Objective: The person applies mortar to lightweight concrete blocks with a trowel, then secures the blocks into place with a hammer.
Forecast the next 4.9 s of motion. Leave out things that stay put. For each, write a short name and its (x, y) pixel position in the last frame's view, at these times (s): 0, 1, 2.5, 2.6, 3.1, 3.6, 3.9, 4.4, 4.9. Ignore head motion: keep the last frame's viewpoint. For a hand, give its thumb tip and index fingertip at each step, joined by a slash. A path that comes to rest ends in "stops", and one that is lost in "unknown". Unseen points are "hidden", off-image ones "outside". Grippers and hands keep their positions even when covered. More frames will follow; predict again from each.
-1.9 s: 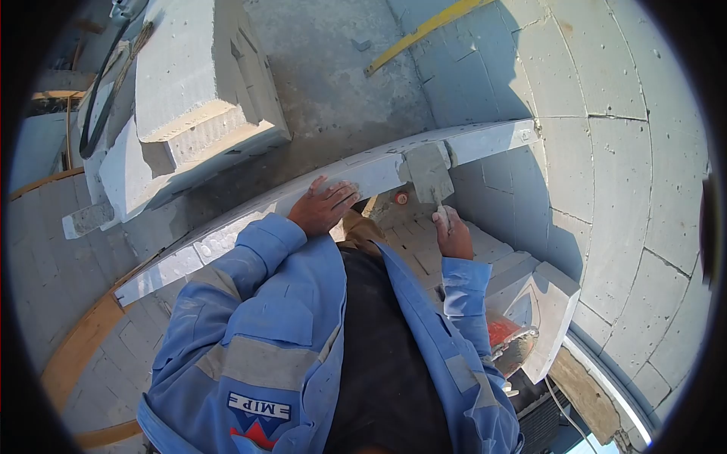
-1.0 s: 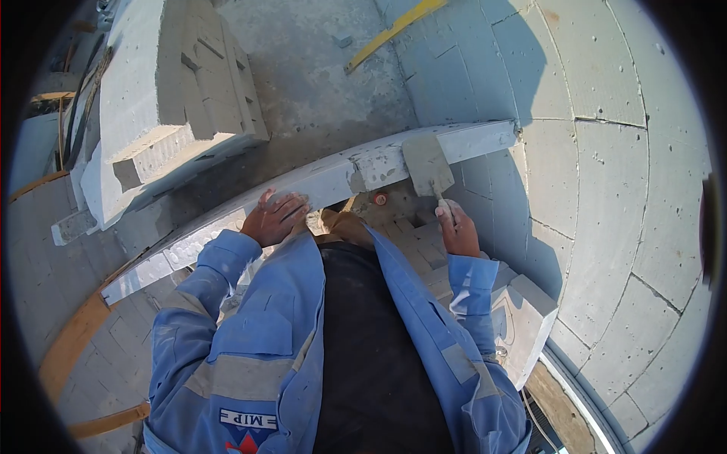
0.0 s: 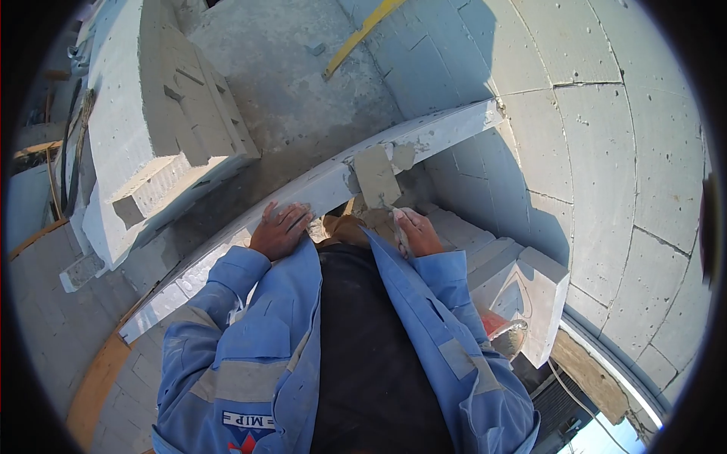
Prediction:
wooden-handled mortar trowel: (381, 190) (437, 173) (373, 216) (381, 207) (343, 212) (346, 239) (337, 224) (339, 225) (341, 241)
left hand: (301, 231)/(308, 217) (301, 237)/(310, 217) (291, 244)/(309, 216) unknown
right hand: (404, 210)/(396, 219) (437, 193)/(430, 205) (380, 229)/(361, 227) (391, 222)/(372, 218) (353, 221)/(334, 222) (356, 256)/(338, 264) (349, 232)/(332, 236) (347, 233)/(334, 239) (347, 260)/(331, 268)

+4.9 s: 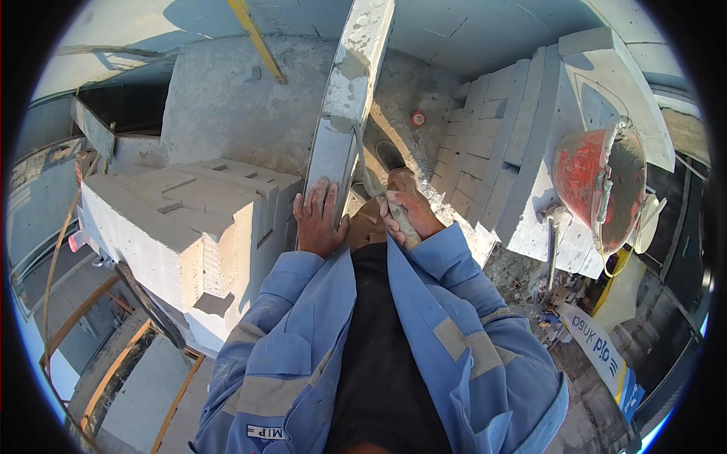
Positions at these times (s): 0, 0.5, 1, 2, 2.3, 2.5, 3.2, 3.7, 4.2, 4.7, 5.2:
wooden-handled mortar trowel: (371, 182) (376, 174) (368, 185) (385, 143) (376, 123) (378, 149) (373, 116) (385, 104) (393, 143) (394, 145) (442, 199)
left hand: (345, 218)/(333, 186) (344, 217)/(334, 186) (345, 216)/(333, 186) (344, 217)/(334, 186) (344, 217)/(333, 186) (344, 217)/(333, 186) (343, 217)/(331, 186) (340, 217)/(328, 192) (338, 209)/(328, 199) (344, 233)/(335, 223) (373, 252)/(350, 244)
right hand: (393, 193)/(386, 212) (393, 187)/(388, 202) (378, 189)/(375, 202) (401, 151)/(399, 162) (387, 128)/(382, 140) (396, 163)/(393, 176) (389, 132)/(384, 145) (398, 136)/(402, 141) (411, 153)/(414, 164) (423, 172)/(423, 161) (455, 208)/(459, 212)

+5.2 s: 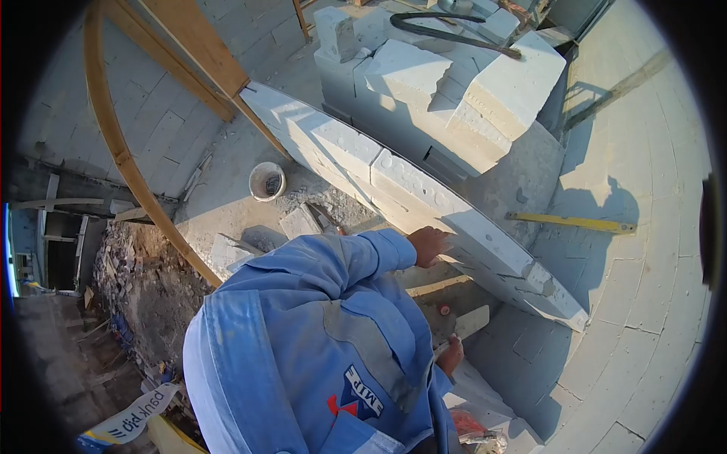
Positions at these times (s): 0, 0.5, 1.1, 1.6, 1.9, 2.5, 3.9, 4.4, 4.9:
wooden-handled mortar trowel: (466, 327) (456, 335) (446, 273) (395, 217) (399, 219) (387, 220) (394, 251) (398, 233) (431, 186)
left hand: (435, 262)/(448, 246) (379, 239)/(370, 220) (313, 135)/(300, 144) (317, 130)/(312, 137) (318, 130)/(317, 139) (319, 132)/(318, 140) (336, 146)/(322, 120) (329, 159)/(322, 121) (326, 158)/(322, 120)
right hand: (456, 335)/(449, 338) (444, 343)/(439, 346) (434, 294)/(439, 297) (396, 256)/(401, 264) (398, 261)/(406, 267) (387, 258)/(394, 264) (380, 278)/(383, 285) (378, 264)/(386, 268) (413, 219)/(422, 223)

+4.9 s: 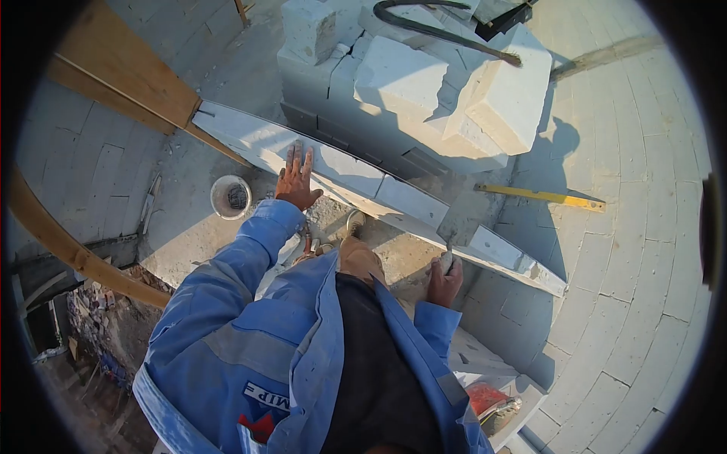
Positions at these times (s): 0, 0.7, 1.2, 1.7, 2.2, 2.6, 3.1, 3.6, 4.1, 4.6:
wooden-handled mortar trowel: (457, 233) (531, 97) stops
thin mason's string line: (375, 167) (375, 167) (375, 167) (375, 167) (251, 111) (221, 109) (220, 105) (221, 109) (221, 122) (185, 115)
left hand: (320, 190)/(309, 147) (331, 184)/(304, 161) (263, 167)/(235, 159) (196, 126)/(185, 130) (192, 127)/(185, 124) (189, 127)/(187, 125) (189, 128)/(188, 123) (193, 129)/(189, 122) (208, 124)/(208, 125) (170, 130)/(172, 129)
right hand: (436, 259)/(442, 258) (525, 106)/(524, 108) (539, 106)/(540, 113) (237, 84)/(238, 87) (208, 92)/(208, 97) (204, 88)/(208, 91) (207, 94)/(208, 95) (214, 103)/(217, 101) (209, 124)/(210, 122) (224, 119)/(227, 118)

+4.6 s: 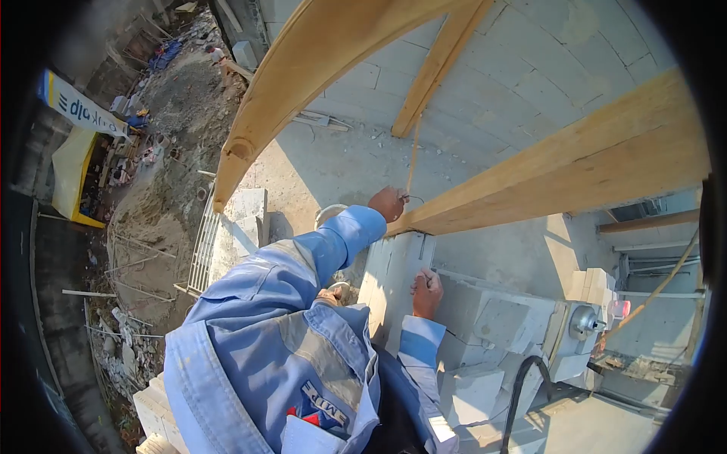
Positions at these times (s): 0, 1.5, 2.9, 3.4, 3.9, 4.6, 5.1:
thin mason's string line: (420, 210) (447, 221) (454, 399) (439, 405) (417, 421) hidden hidden
left hand: (404, 200)/(405, 199) (476, 201)/(479, 206) (344, 300)/(338, 291) (350, 319)/(343, 306) (359, 301)/(360, 291) (333, 324)/(340, 320) (314, 368)/(323, 365)
right hand: (418, 274)/(420, 270) (465, 228)/(468, 226) (484, 417)/(487, 418) (412, 436)/(414, 434) (382, 432)/(383, 431) outside outside

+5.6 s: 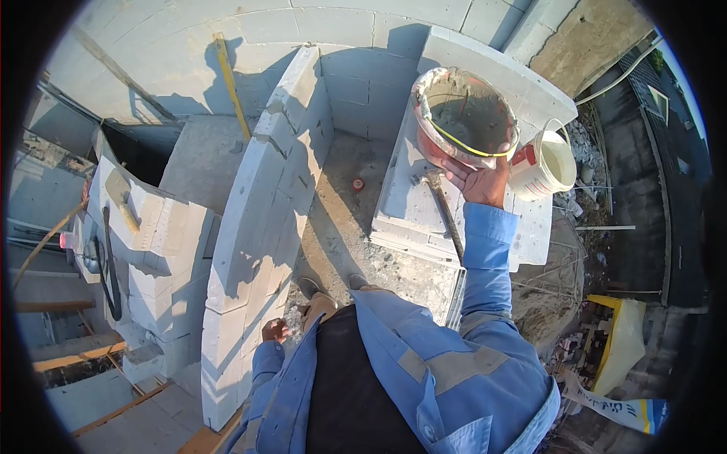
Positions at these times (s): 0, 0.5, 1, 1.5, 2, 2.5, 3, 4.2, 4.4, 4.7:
wooden-handled mortar trowel: (123, 199) (123, 199) (123, 199) (123, 199) (123, 199) (123, 199) (120, 198) (230, 453) outside (209, 446)
red mortar bucket: (465, 119) (463, 121) (464, 120) (360, 140) (217, 292) (202, 420) (231, 442) outside outside outside
left hand: (284, 320)/(280, 319) (296, 343)/(298, 345) (299, 326)/(301, 326) (298, 270)/(278, 249) (215, 343)/(196, 341) (216, 435)/(211, 444) outside outside outside outside
right hand: (505, 148)/(467, 145) (505, 146)/(482, 149) (481, 157)/(481, 148) (397, 200)/(389, 193) (264, 289)/(263, 292) (129, 219)/(138, 204) (117, 213)/(126, 198) (235, 434)/(235, 433) (219, 435)/(217, 431) (212, 427)/(212, 428)

